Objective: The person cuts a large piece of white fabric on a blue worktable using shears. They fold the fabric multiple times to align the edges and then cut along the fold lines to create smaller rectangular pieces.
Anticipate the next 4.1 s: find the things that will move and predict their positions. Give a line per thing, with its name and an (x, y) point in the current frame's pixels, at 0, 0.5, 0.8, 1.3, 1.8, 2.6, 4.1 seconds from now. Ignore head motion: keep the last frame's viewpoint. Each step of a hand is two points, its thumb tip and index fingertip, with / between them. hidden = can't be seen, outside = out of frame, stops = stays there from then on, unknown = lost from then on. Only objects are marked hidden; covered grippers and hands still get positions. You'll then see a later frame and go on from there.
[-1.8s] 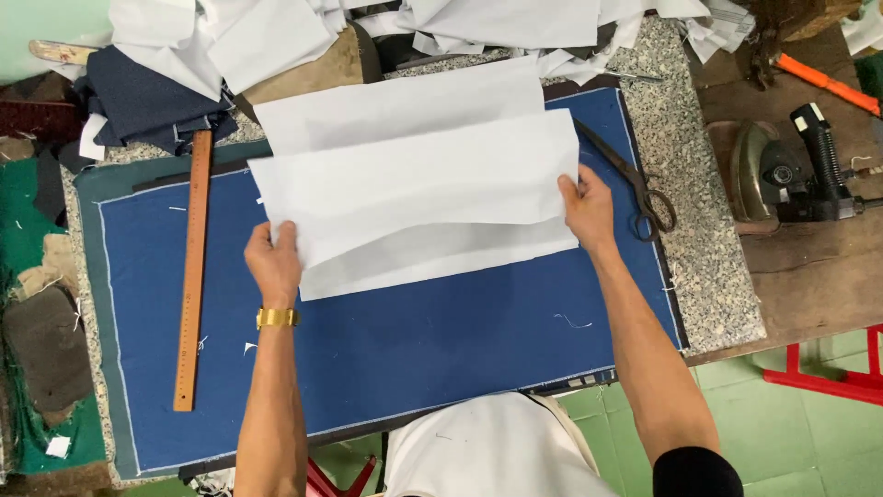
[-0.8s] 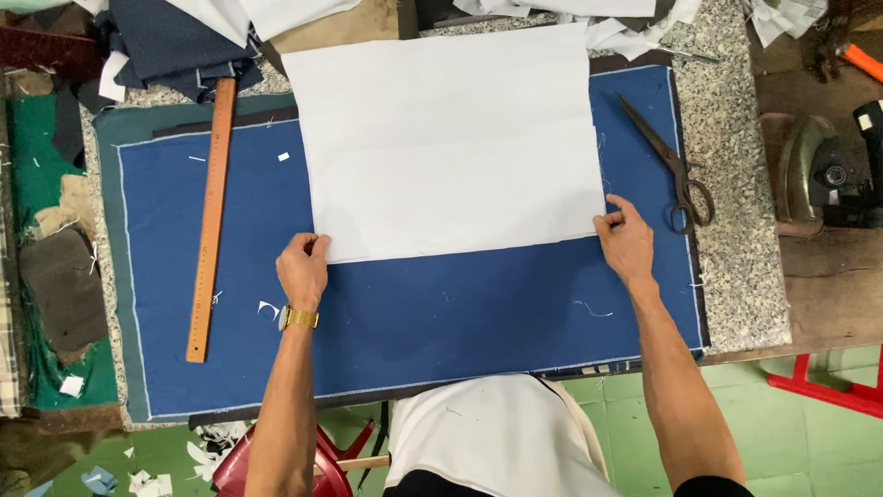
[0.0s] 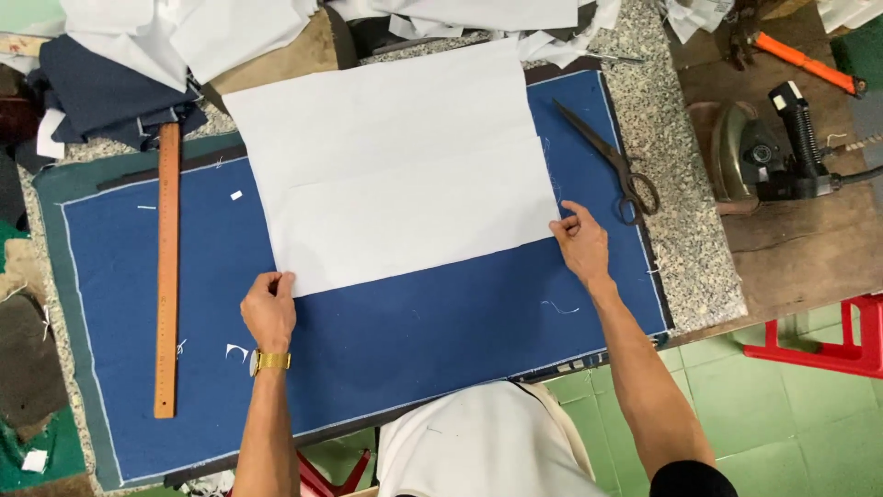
narrow white fabric strip: (417, 215) (415, 216) (412, 220) (418, 219) (421, 245) (429, 305) (427, 310)
large folded white fabric sheet: (390, 127) (390, 127) (390, 127) (377, 130) (391, 154) (407, 216) (403, 213)
left hand: (289, 274)/(282, 277) (290, 277)/(283, 280) (289, 279)/(276, 279) (301, 277)/(292, 278) (293, 307)/(292, 308) (331, 313)/(306, 291) (322, 294)/(322, 281)
right hand: (553, 224)/(562, 206) (553, 222)/(562, 206) (553, 225)/(564, 208) (539, 222)/(559, 206) (553, 238)/(559, 239) (494, 277)/(505, 244) (504, 246)/(505, 244)

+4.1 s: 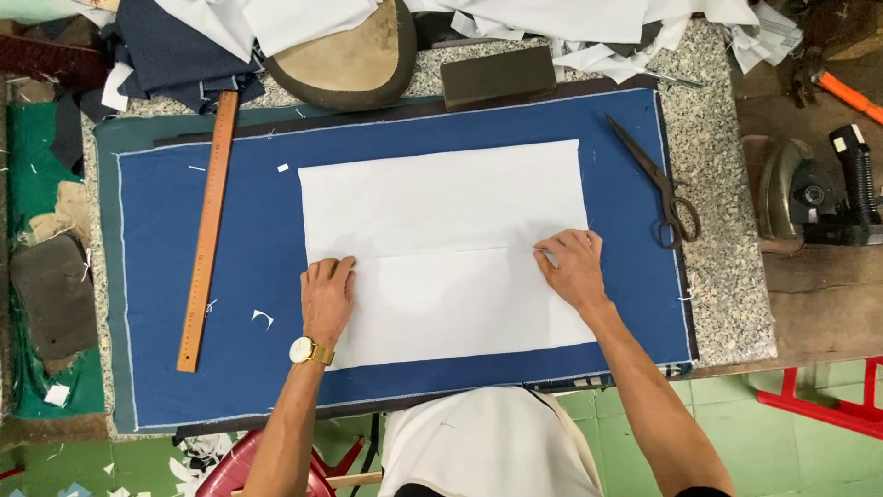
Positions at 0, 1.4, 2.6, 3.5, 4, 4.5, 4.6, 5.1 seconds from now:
left hand: (351, 274)/(353, 262) (395, 310)/(374, 276) (390, 293)/(368, 258) (391, 290)/(370, 256) (387, 308)/(366, 277) (378, 322)/(354, 298) (390, 337)/(367, 316) (538, 356)/(511, 335)
right hand: (536, 252)/(537, 250) (515, 286)/(535, 249) (557, 245)/(580, 215) (553, 264)/(575, 237) (559, 307)/(580, 279) (638, 288)/(661, 266) (663, 277)/(669, 256) (662, 244)/(657, 227)

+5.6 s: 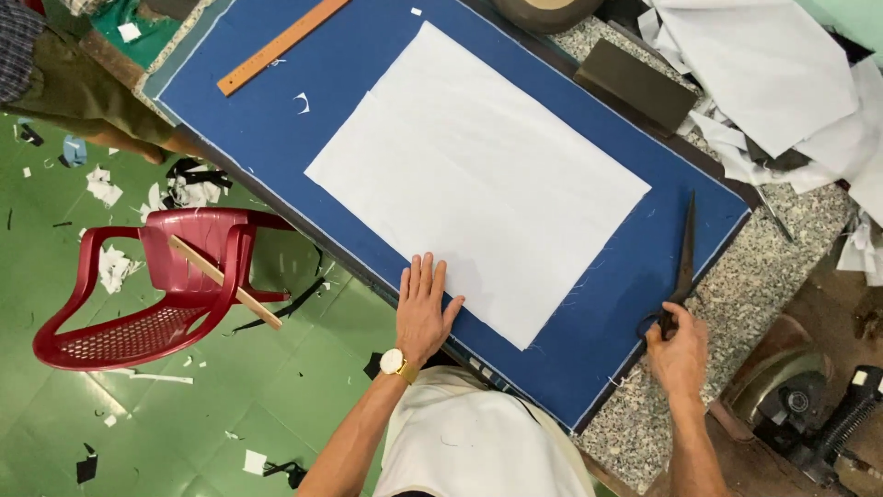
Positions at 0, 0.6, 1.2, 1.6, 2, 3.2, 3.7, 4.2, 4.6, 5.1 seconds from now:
large black tailor's shears: (682, 284) (700, 320) (680, 332) (660, 296) (658, 294) (628, 275) (604, 260) (579, 245) (555, 228) (527, 210)
left hand: (462, 297)/(443, 261) (499, 365)/(507, 324) (498, 344)/(496, 312) stops
right hand: (655, 327)/(665, 307) (686, 366)/(677, 333) (695, 369)/(674, 366) (667, 332)/(662, 314) (666, 334)/(663, 315) (633, 314)/(636, 299) (613, 301)/(617, 289) (588, 281)/(594, 274) (563, 266)/(571, 265) (535, 248)/(544, 259)

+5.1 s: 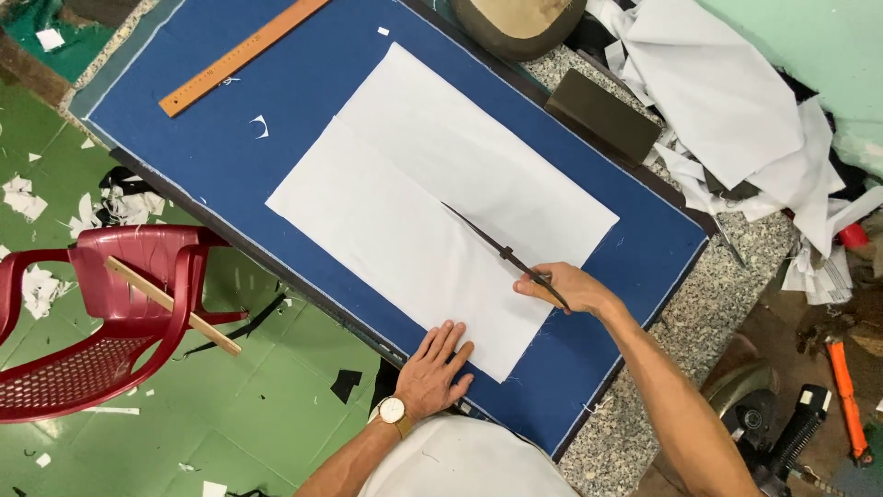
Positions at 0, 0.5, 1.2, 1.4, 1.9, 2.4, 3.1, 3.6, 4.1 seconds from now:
large black tailor's shears: (509, 255) (491, 238) (462, 214) (459, 211) (436, 192) (417, 177) (394, 158) (456, 185) (634, 306)
left hand: (475, 375)/(472, 343) (471, 375)/(472, 343) (349, 247)/(338, 226) stops
right hand: (513, 285)/(521, 292) (496, 267)/(503, 275) (467, 246)/(483, 252) (467, 243)/(482, 250) (442, 225)/(459, 236) (421, 208)/(438, 221) (397, 187)/(421, 202) (448, 229)/(465, 217) (608, 329)/(635, 329)

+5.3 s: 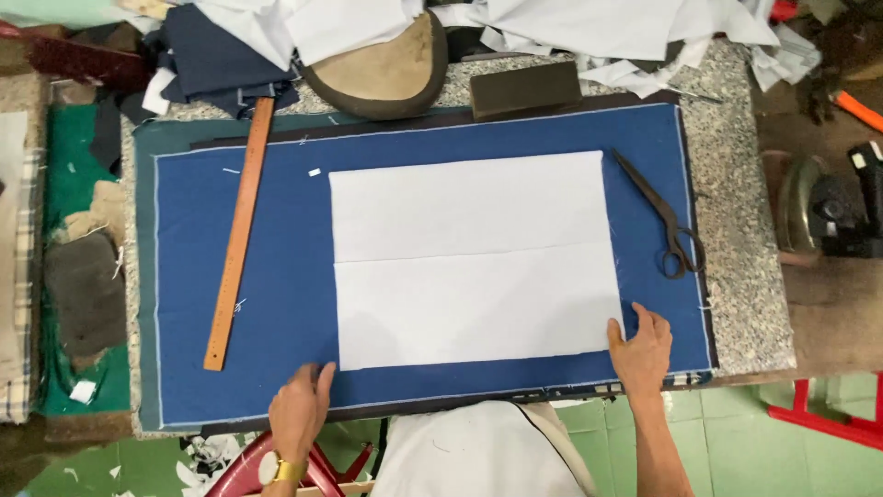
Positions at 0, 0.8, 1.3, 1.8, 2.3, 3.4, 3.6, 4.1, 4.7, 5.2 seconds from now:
narrow white fabric strip: (477, 306) (500, 300) (523, 302) (493, 300) (523, 312) (414, 129) outside outside stops
left hand: (332, 368)/(318, 378) (421, 328)/(406, 309) (479, 327)/(453, 309) (470, 326)/(450, 314) (518, 324)/(504, 316) (431, 131)/(438, 144) (376, 53)/(363, 58) (342, 252)/(322, 258) (352, 242)/(347, 243) (342, 229)/(335, 228)
right hand: (613, 322)/(634, 305) (608, 318)/(623, 294) (602, 322)/(621, 296) (521, 333)/(527, 293) (550, 320)/(551, 309) (584, 318)/(572, 312) (584, 314)/(572, 310) (606, 250)/(607, 250) (591, 230)/(598, 229) (594, 252)/(595, 252)

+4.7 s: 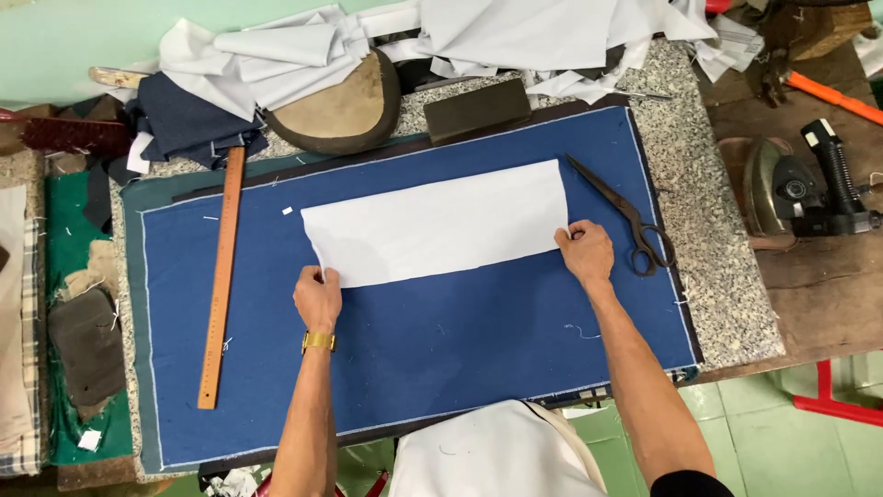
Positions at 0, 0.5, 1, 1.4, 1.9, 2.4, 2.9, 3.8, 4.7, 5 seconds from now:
large black tailor's shears: (626, 213) (626, 213) (626, 213) (626, 213) (626, 213) (626, 213) (626, 204) (633, 323) (596, 314) (594, 314)
large folded white fabric sheet: (437, 224) (433, 237) (405, 287) (400, 282) stops
left hand: (328, 273)/(324, 274) (314, 262)/(309, 261) (318, 260)/(285, 245) (419, 289)/(399, 263) (420, 295)/(395, 270) (479, 362)/(445, 351) (496, 386)/(459, 384) (506, 326)/(468, 314) (507, 322)/(467, 313) (507, 316)/(466, 306)
right hand: (558, 236)/(566, 234) (559, 257)/(562, 257) (534, 339)/(535, 339) (496, 320)/(503, 291) (501, 328)/(508, 292) (654, 265)/(648, 249) (650, 254)/(639, 222) (692, 318)/(649, 347) (633, 297)/(604, 333) (633, 298)/(604, 333)

